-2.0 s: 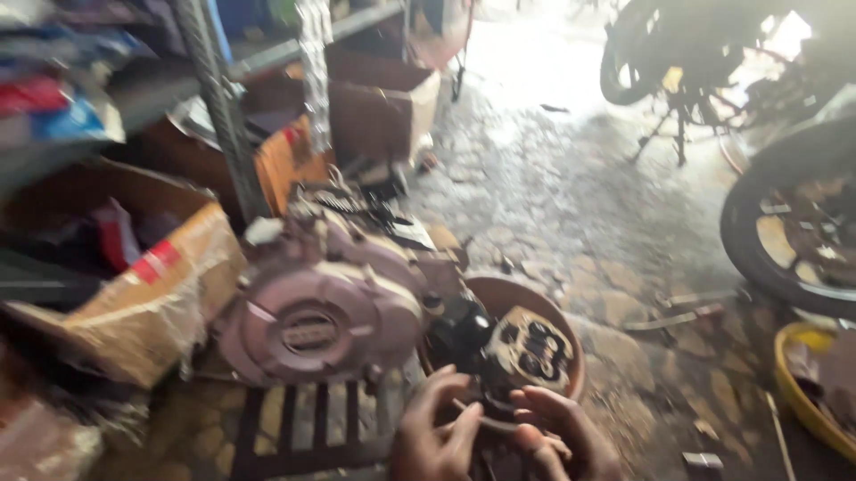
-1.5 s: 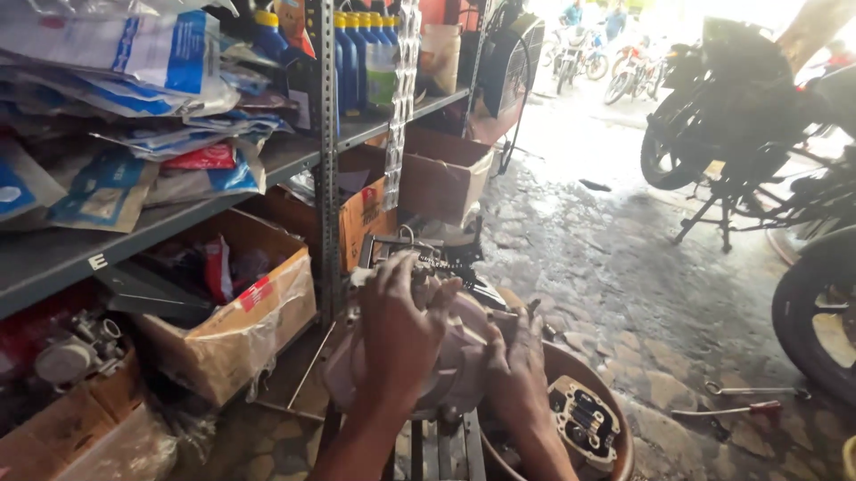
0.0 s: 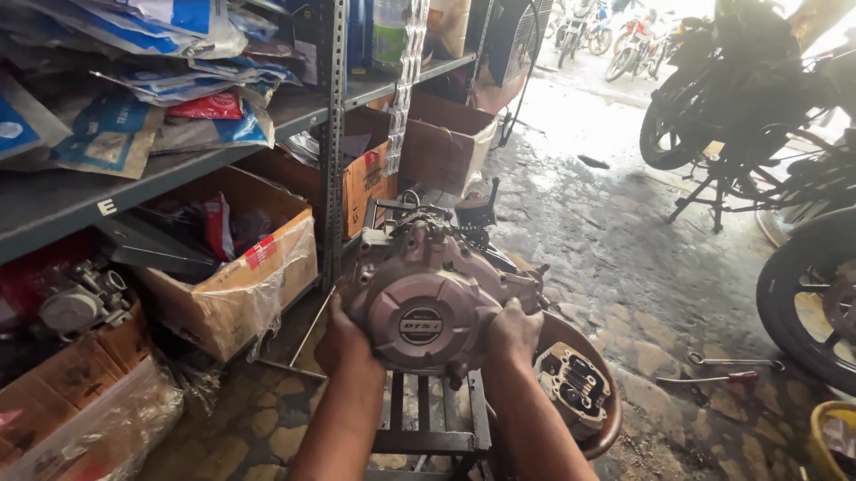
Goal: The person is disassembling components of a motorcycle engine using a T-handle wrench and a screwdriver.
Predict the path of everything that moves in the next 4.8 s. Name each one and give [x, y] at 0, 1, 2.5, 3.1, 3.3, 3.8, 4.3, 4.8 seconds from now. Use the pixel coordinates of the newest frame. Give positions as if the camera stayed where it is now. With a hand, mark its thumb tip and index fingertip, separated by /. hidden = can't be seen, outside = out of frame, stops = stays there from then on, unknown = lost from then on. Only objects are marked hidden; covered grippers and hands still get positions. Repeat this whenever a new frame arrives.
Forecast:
left hand: [329, 292]/[356, 313] [343, 297]/[378, 297] [338, 296]/[376, 295] [336, 290]/[379, 302] [337, 291]/[362, 336] [355, 298]/[386, 330] [373, 304]/[394, 327] [371, 289]/[400, 316]
right hand: [516, 300]/[526, 308] [536, 289]/[514, 292] [527, 292]/[506, 284] [524, 293]/[505, 286] [527, 290]/[511, 304] [532, 297]/[520, 306] [534, 298]/[527, 308] [536, 298]/[523, 302]

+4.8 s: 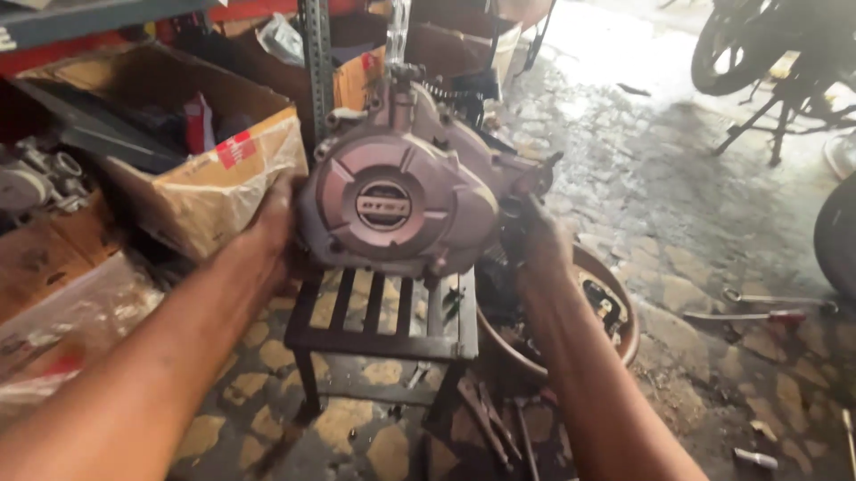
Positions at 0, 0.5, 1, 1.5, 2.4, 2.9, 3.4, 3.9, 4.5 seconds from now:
silver DTS-i engine side cover: [404, 191] [415, 196] [429, 190] [421, 205] [401, 211] [413, 222] [412, 227] [398, 225] [393, 212]
left hand: [313, 168]/[356, 212] [305, 179]/[351, 211] [309, 166]/[350, 204] [304, 188]/[339, 211] [275, 188]/[290, 195] [287, 199]/[293, 207] [288, 202]/[291, 208] [284, 209]/[299, 233] [270, 188]/[263, 222]
right hand: [527, 189]/[511, 199] [530, 185]/[513, 204] [544, 180]/[525, 197] [543, 197]/[535, 215] [528, 213]/[503, 233] [530, 215]/[512, 229] [531, 208]/[508, 227] [524, 198]/[498, 228] [528, 187]/[497, 220]

